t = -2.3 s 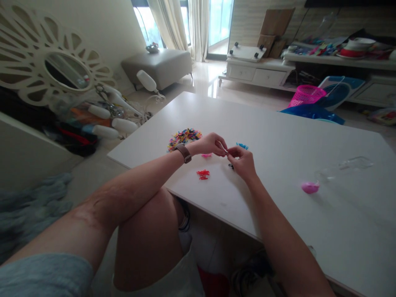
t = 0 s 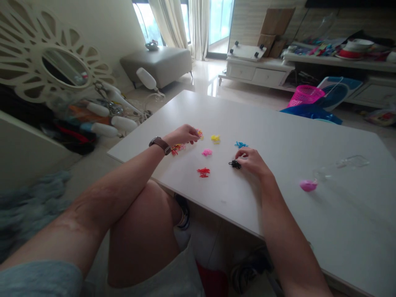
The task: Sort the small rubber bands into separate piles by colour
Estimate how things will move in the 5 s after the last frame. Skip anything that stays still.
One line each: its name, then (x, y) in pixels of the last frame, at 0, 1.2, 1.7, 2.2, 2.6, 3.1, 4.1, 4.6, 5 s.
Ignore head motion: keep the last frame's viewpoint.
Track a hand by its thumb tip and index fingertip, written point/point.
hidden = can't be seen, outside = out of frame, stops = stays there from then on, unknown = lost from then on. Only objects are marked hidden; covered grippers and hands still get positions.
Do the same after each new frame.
left hand: (200, 141)/(198, 142) (186, 141)/(182, 139) (184, 145)/(182, 141) (182, 146)/(182, 146) (185, 142)/(185, 141) (188, 142)/(189, 141) (186, 138)/(180, 135) (186, 138)/(182, 135) (191, 141)/(188, 139)
right hand: (239, 159)/(236, 160) (239, 149)/(238, 143) (238, 150)/(237, 145) (236, 150)/(236, 146) (237, 150)/(236, 147) (236, 151)/(235, 147) stops

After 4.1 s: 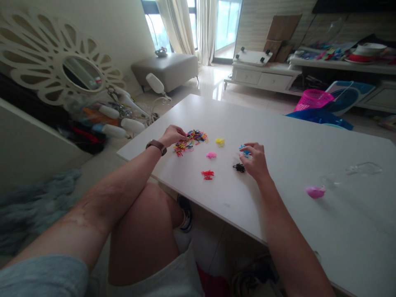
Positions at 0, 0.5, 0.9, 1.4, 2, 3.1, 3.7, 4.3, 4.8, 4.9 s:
small black rubber band: hidden hidden hidden (225, 153) (249, 152) (235, 151) (243, 162) (242, 164) hidden hidden
small pink rubber band: hidden hidden hidden hidden (222, 148) (212, 153) (214, 154) hidden hidden hidden
left hand: (191, 141)/(186, 138) (192, 141)/(187, 138) (196, 143)/(193, 141) (223, 156)/(223, 153) (222, 151)/(220, 148) (213, 153)/(214, 153) (214, 154)/(215, 154) (204, 140)/(202, 140) (191, 137)/(188, 138) (191, 137)/(187, 137)
right hand: (241, 154)/(239, 153) (241, 154)/(239, 153) (241, 154)/(238, 153) (226, 161)/(223, 157) (249, 152)/(248, 150) (239, 151)/(237, 152) (244, 159)/(243, 161) (244, 161)/(240, 162) (238, 162)/(234, 165) (237, 163)/(234, 167)

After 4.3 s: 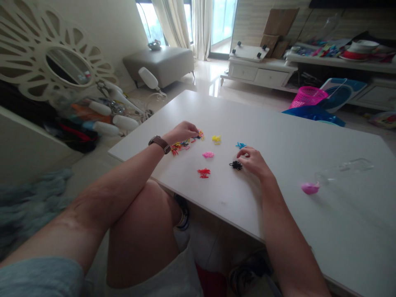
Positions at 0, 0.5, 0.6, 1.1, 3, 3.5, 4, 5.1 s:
left hand: (200, 137)/(198, 138) (187, 135)/(184, 135) (186, 134)/(183, 134) (186, 142)/(185, 139) (188, 143)/(188, 140) (191, 142)/(191, 136) stops
right hand: (240, 159)/(237, 159) (235, 160)/(230, 163) (234, 161)/(231, 165) (236, 152)/(234, 155) unknown

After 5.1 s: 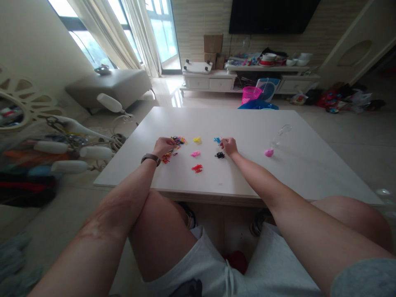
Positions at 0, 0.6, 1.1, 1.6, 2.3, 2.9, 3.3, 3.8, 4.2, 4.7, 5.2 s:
right hand: (220, 138)/(220, 146) (220, 138)/(220, 146) (220, 138)/(220, 146) (220, 138)/(220, 146) (219, 138)/(219, 146) (219, 138)/(219, 146) (219, 138)/(219, 146) (226, 136)/(222, 143) (215, 149)/(217, 153) (216, 147)/(216, 149) (215, 149)/(214, 151)

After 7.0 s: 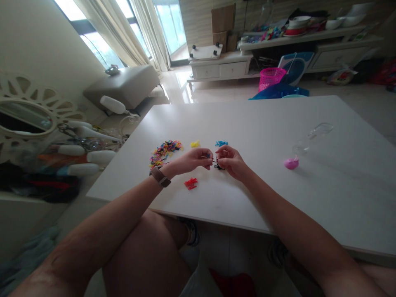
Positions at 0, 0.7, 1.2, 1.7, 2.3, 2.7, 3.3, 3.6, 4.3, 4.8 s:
small black rubber band: (215, 161) (215, 159) (215, 157) (218, 154) (220, 154) (222, 157) (221, 164) hidden hidden hidden
left hand: (217, 164)/(211, 163) (218, 163)/(213, 162) (217, 162)/(213, 161) (216, 161)/(212, 160) (218, 161)/(212, 161) (215, 163)/(213, 157) (213, 167)/(212, 156) (215, 170)/(216, 156) (213, 166)/(212, 159) (210, 162)/(210, 161)
right hand: (217, 162)/(217, 154) (214, 161)/(216, 157) (216, 157)/(218, 155) (222, 152)/(223, 152) (224, 151)/(227, 150) (220, 154)/(221, 153) (225, 162)/(220, 165) (215, 161)/(212, 160) (214, 162)/(213, 163) (216, 160)/(216, 161)

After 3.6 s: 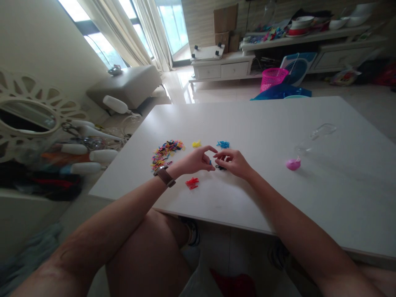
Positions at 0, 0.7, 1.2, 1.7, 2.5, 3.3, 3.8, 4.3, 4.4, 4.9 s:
small blue rubber band: hidden (213, 160) (214, 158) (214, 159) (215, 155) (212, 156) (230, 144) (229, 149) stops
left hand: (217, 170)/(218, 156) (215, 166)/(213, 160) (212, 162)/(212, 161) (211, 162)/(212, 161) (211, 157)/(211, 158) (209, 158)/(210, 159) (203, 149)/(202, 146) (169, 144)/(167, 143) (167, 147)/(165, 146) (168, 161)/(167, 159)
right hand: (216, 162)/(214, 160) (216, 162)/(215, 163) (217, 160)/(218, 161) (217, 160)/(216, 161) (220, 155)/(219, 157) (215, 159)/(214, 159) (231, 145)/(231, 146) stops

